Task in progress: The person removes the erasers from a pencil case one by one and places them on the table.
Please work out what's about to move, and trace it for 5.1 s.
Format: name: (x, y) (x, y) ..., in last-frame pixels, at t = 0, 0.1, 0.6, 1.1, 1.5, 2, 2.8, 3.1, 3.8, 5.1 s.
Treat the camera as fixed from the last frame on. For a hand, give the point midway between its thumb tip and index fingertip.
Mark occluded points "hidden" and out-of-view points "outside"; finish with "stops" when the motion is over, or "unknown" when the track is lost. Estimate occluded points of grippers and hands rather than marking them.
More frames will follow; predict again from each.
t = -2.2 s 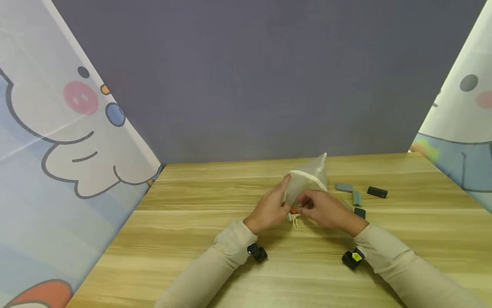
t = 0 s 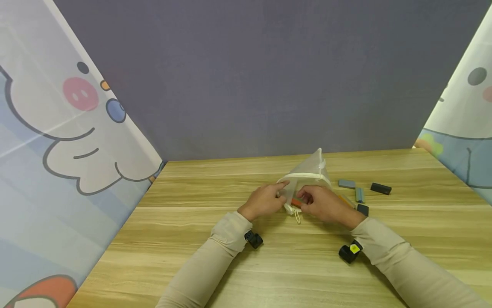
translucent white mesh pencil case: (306, 179) (306, 179) (305, 180) (299, 181) (295, 182) (291, 183) (287, 186) stops
orange eraser: (297, 203) (297, 203) (300, 201) (301, 196) (303, 192) (304, 191) (314, 181) (320, 175) (334, 172) hidden
right hand: (300, 205) (301, 204) (302, 207) (303, 200) (303, 195) (305, 194) (317, 183) (322, 178) (338, 174) unknown

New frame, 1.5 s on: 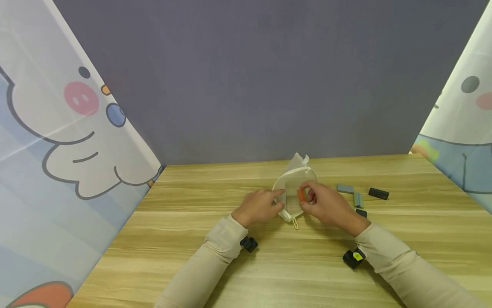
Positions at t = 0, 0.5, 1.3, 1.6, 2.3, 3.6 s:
orange eraser: (302, 196) (303, 195) (313, 185) (319, 179) (333, 176) hidden
right hand: (302, 199) (305, 198) (316, 188) (321, 182) (336, 178) unknown

